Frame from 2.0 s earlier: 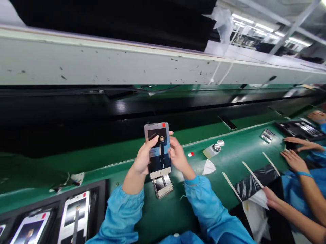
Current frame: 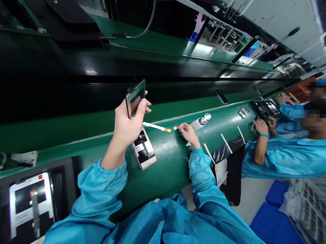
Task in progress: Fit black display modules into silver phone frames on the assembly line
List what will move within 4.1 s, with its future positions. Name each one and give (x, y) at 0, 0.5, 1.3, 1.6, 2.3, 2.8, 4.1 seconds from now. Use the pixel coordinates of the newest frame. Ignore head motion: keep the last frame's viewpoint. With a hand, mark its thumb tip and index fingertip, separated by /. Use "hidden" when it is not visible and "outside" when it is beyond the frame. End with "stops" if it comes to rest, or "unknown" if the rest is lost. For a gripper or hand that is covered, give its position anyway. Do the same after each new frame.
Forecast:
black display module with flex cable: (136, 100) (142, 101) (138, 100) (141, 101) (140, 99) (139, 99) (145, 103)
clear protective film with red tab: (177, 127) (178, 128) (178, 127) (178, 126) hidden hidden (181, 141)
left hand: (148, 99)/(149, 98) (150, 102)/(150, 98) (152, 100)/(150, 97) (155, 101)/(152, 98) (154, 101)/(151, 98) (153, 101)/(150, 96) (158, 104)/(155, 98)
right hand: (176, 124)/(179, 129) (173, 127)/(179, 129) (171, 125)/(176, 126) (171, 125)/(176, 126) (173, 120)/(173, 122) (171, 122)/(172, 123) (173, 132)/(176, 144)

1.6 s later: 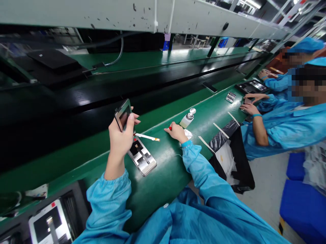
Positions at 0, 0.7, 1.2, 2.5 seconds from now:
clear protective film with red tab: (170, 128) hidden hidden (175, 140)
right hand: (165, 129)/(170, 128) (165, 124)/(166, 126) (164, 127)/(166, 127) (167, 135)/(173, 144)

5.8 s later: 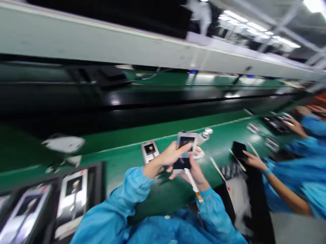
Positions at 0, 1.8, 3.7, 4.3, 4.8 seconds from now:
black display module with flex cable: (185, 152) (186, 154) (185, 160) (186, 160) (188, 155)
silver phone frame: (64, 144) hidden (152, 161) (152, 160) (149, 139)
right hand: (189, 154)/(175, 159) (194, 153)/(176, 162) (186, 170)/(173, 164) (189, 164)/(178, 165) (186, 167)/(180, 164)

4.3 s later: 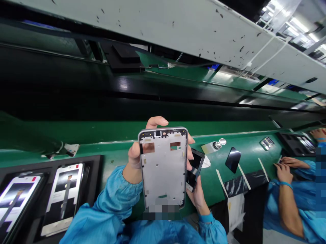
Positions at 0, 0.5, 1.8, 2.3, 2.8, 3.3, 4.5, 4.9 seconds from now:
black display module with flex cable: (195, 169) (197, 163) (204, 151) (201, 147) (183, 143) (185, 142) (191, 169) (198, 175)
silver phone frame: (164, 171) (159, 141) (171, 138) (172, 138) (179, 145) (182, 142) (191, 168) (198, 174)
left hand: (131, 145)/(163, 126) (133, 106)/(156, 95) (157, 124)/(166, 110) (164, 127)/(165, 108) (179, 144)/(179, 122) (175, 141)/(178, 115) (181, 136)/(196, 143) (191, 146)/(200, 154)
right hand: (197, 174)/(184, 171) (195, 177)/(186, 170) (196, 185)/(204, 148) (197, 185)/(198, 147) (176, 171)/(186, 137) (182, 166)/(184, 139) (208, 151)/(187, 140) (215, 151)/(208, 172)

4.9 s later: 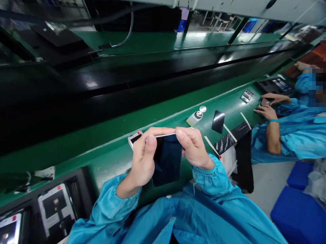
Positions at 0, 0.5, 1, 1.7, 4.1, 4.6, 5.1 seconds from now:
black display module with flex cable: (167, 159) hidden (100, 153) (130, 129) (191, 95) stops
black display module with flex cable: (218, 121) (218, 121) (218, 121) (218, 121) (228, 130) (187, 137) (179, 138)
silver phone frame: (167, 158) hidden (100, 153) (130, 129) (191, 96) stops
left hand: (150, 134)/(169, 136) (171, 126)/(178, 130) (93, 99)/(119, 102) (64, 113)/(110, 103) (163, 77)/(158, 75) unknown
right hand: (175, 130)/(182, 150) (177, 124)/(164, 134) (158, 150)/(162, 167) (147, 157)/(149, 168) (230, 135)/(219, 130) (190, 148)/(182, 141) (184, 146)/(174, 140)

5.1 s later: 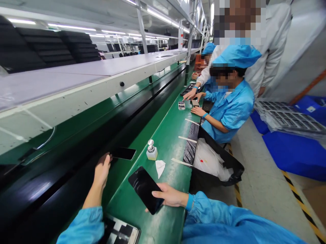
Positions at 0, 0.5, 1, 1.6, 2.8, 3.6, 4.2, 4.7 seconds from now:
black display module with flex cable: (146, 190) (118, 210) (116, 204) outside (122, 233) (122, 233) (124, 218) (115, 206)
left hand: (109, 151)/(110, 152) (106, 188)/(104, 184) (113, 187)/(104, 183) (82, 243)/(98, 218) (101, 218)/(103, 221) (93, 220)/(103, 222) (89, 221)/(104, 218) (127, 198)/(127, 217)
right hand: (152, 196)/(147, 194) (127, 217)/(128, 212) (125, 200)/(116, 212) outside/(116, 228) (124, 241)/(134, 224) (115, 232)/(128, 220) (119, 208)/(132, 204) (113, 202)/(114, 190)

